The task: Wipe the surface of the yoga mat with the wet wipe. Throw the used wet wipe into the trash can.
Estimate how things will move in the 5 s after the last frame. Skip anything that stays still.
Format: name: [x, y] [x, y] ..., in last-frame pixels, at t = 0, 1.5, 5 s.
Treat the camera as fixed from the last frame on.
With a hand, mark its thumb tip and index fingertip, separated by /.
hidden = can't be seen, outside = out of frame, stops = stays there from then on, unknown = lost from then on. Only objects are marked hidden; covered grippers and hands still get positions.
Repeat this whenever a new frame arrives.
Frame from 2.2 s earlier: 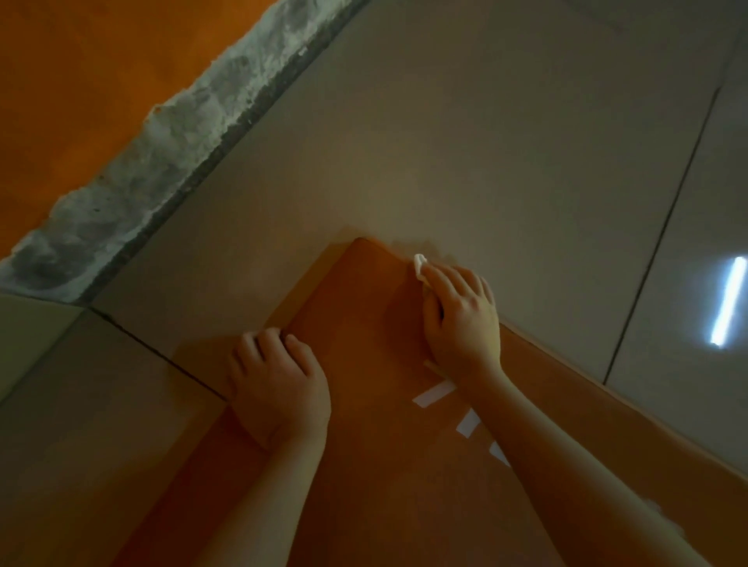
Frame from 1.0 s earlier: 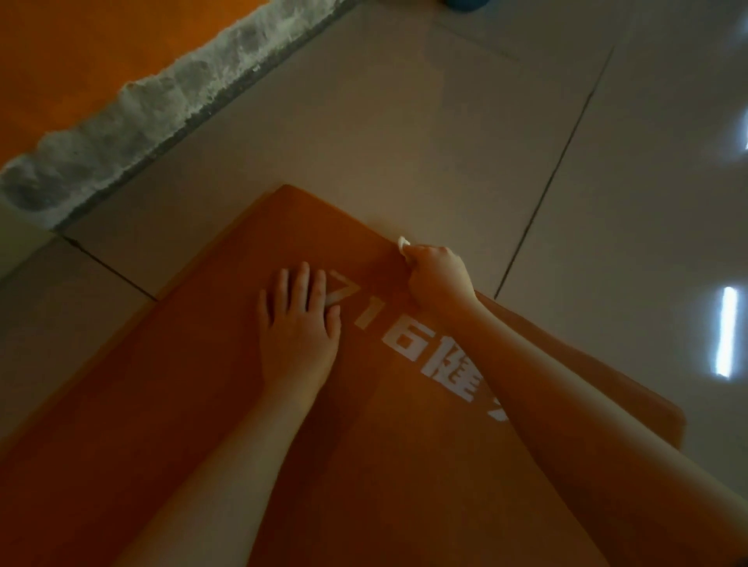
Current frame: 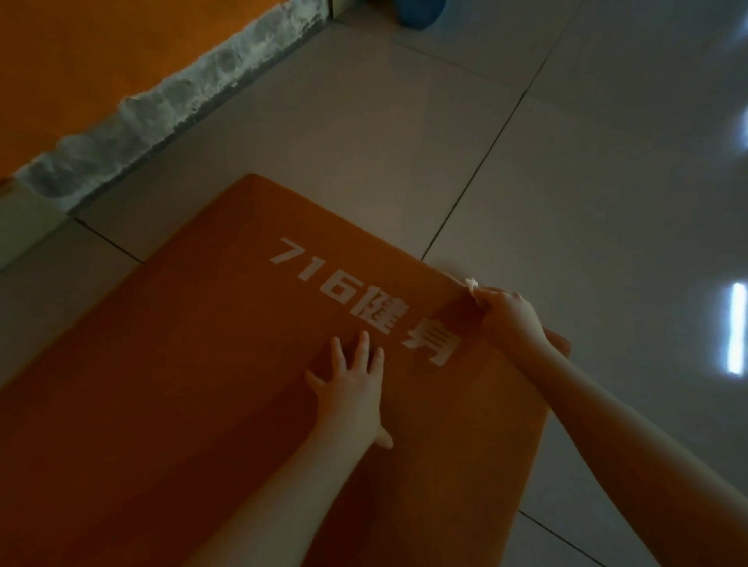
crumpled white wet wipe: [472, 286] [548, 391] hidden
left hand: [391, 441]/[378, 341] [407, 466]/[388, 357] unknown
right hand: [497, 308]/[470, 293] [557, 412]/[530, 410] unknown

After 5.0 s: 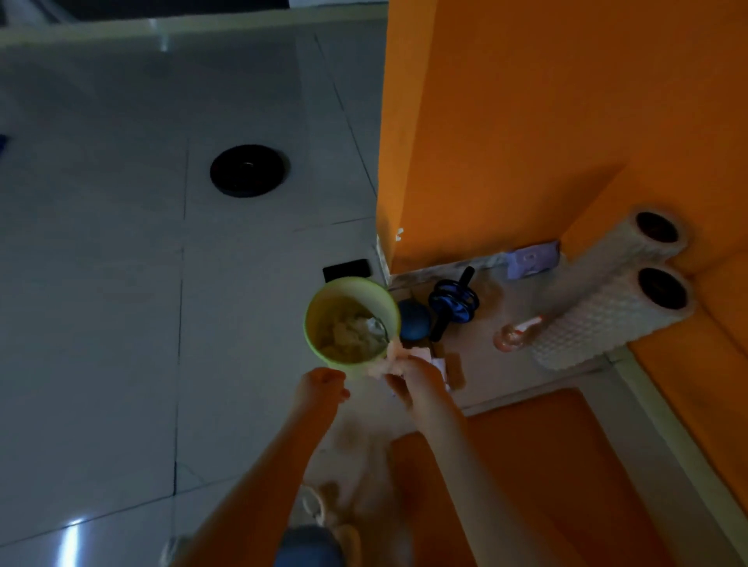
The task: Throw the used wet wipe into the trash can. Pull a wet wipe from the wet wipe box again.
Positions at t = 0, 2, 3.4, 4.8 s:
left hand: [338, 382]/[344, 383] [424, 377]/[415, 375] [407, 377]/[416, 378] [398, 376]/[413, 378]
right hand: [390, 361]/[388, 362] [429, 388]/[430, 378] [421, 376]/[421, 365] [412, 372]/[414, 367]

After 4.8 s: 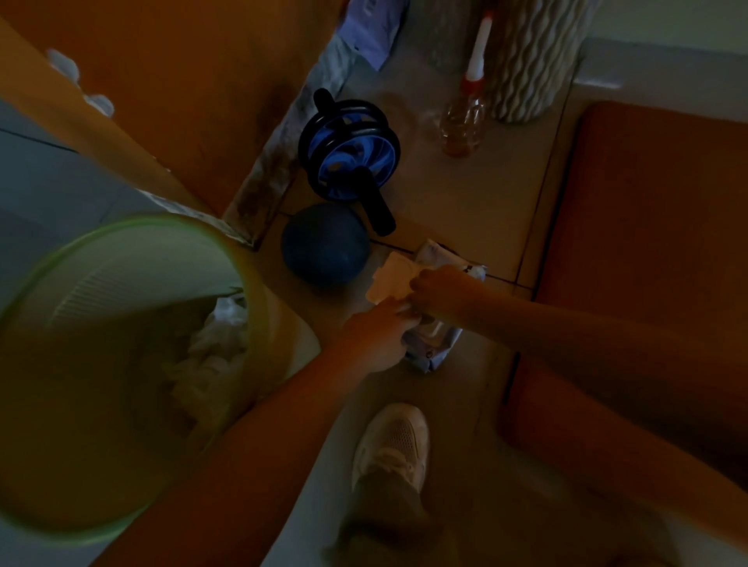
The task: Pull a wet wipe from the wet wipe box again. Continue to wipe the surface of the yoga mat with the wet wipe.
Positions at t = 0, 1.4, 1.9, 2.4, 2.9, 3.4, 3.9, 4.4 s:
flat white wet wipe: hidden [432, 291] [515, 312] [636, 342] [682, 399] [658, 400] [718, 392] [746, 376]
left hand: [408, 336]/[428, 312] [404, 330]/[424, 311] [418, 310]/[415, 287] [489, 294]/[493, 302] [564, 362]/[563, 341] [567, 357]/[529, 339] [598, 323]/[556, 323] [587, 309]/[558, 318]
right hand: [415, 307]/[410, 297] [438, 270]/[436, 274] unknown

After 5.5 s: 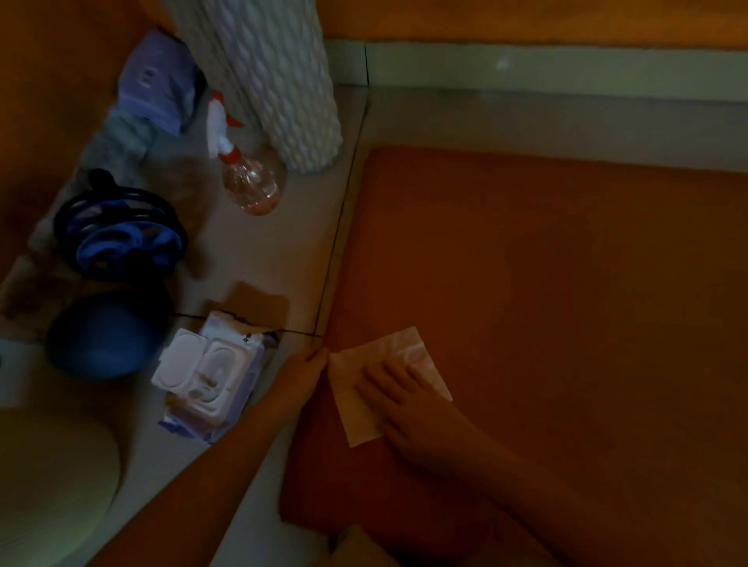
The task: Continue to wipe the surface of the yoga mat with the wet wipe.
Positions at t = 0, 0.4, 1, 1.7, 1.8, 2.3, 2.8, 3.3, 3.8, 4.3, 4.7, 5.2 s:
flat white wet wipe: [386, 383] [398, 389] [334, 474] [424, 479] [419, 471] [459, 443] [416, 381] [395, 294] [415, 311] [415, 304] [400, 238] [400, 176]
left hand: [327, 350]/[330, 353] [314, 353]/[320, 356] [308, 356]/[329, 370] [330, 389]/[325, 350] [331, 390]/[325, 349] [333, 390]/[327, 350] [335, 391]/[327, 351] [350, 368]/[334, 319] [351, 356]/[347, 301] [363, 287]/[354, 268] [361, 289]/[349, 272] [356, 291]/[346, 261]
right hand: [374, 420]/[357, 373] [389, 416]/[369, 369] [329, 518]/[297, 478] [416, 511]/[390, 459] [406, 503]/[382, 449] [450, 481]/[426, 412] [394, 408]/[387, 356] [378, 312]/[367, 278] [427, 340]/[393, 308] [402, 329]/[398, 293] [384, 244]/[390, 217] [384, 184]/[390, 157]

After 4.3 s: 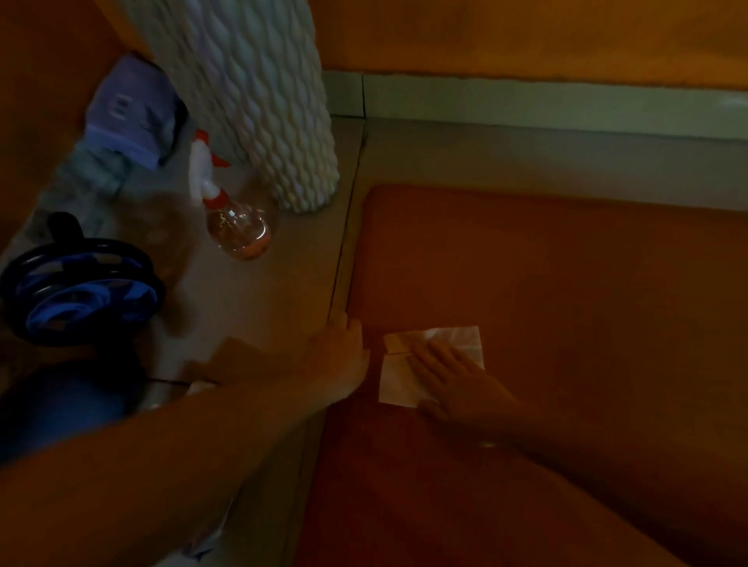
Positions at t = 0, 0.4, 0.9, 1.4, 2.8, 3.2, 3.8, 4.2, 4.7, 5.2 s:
flat white wet wipe: [430, 367] [408, 285] [403, 214] [465, 225] [502, 433] [519, 453] [502, 435] [537, 456] [598, 560] outside
left hand: [369, 344]/[357, 320] [366, 346]/[351, 323] [361, 348]/[348, 313] [356, 349]/[345, 320] [401, 410]/[377, 350] [390, 457]/[401, 405] [424, 463]/[408, 432] [441, 458]/[431, 404] [444, 461]/[431, 409] [447, 470]/[431, 417]
right hand: [420, 403]/[409, 351] [390, 294]/[395, 262] [386, 223]/[392, 194] [446, 238]/[454, 210] [510, 462]/[483, 409] [569, 513]/[521, 455] [489, 452]/[481, 420] [521, 482]/[506, 430] outside/[563, 501] outside/[620, 552]

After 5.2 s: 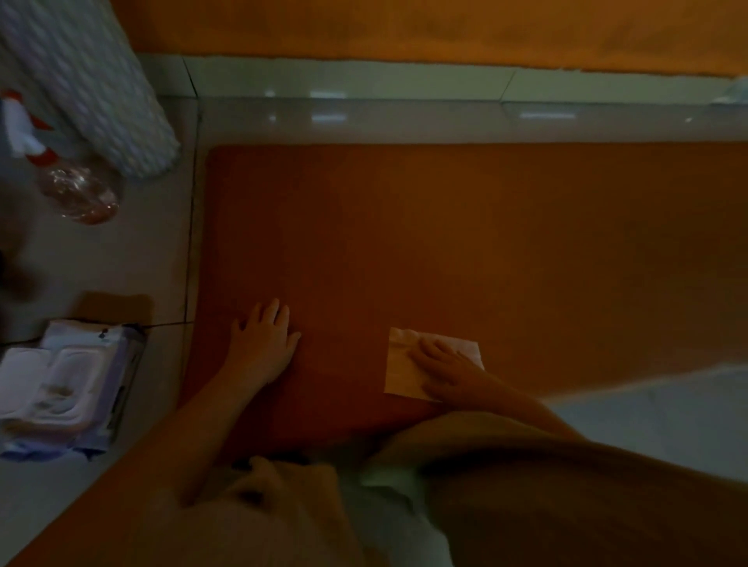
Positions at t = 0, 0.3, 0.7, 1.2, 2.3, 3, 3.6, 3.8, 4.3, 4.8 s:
flat white wet wipe: [432, 366] [424, 333] [433, 342] [421, 322] [395, 267] [373, 190] [353, 174] [392, 164] [395, 176] [393, 190]
left hand: [299, 328]/[285, 302] [310, 318]/[289, 304] [308, 315]/[301, 291] [311, 318]/[302, 296] [313, 262]/[293, 258] [321, 248]/[300, 227] [329, 248]/[303, 219] [329, 249]/[302, 219] [330, 251]/[298, 236] [332, 243]/[302, 224]
right hand: [422, 382]/[416, 341] [410, 344]/[404, 311] [419, 352]/[413, 317] [412, 334]/[402, 302] [385, 280]/[377, 252] [357, 201]/[358, 177] [335, 181]/[331, 159] [379, 168]/[380, 147] [378, 181]/[382, 160] [374, 199]/[379, 174]

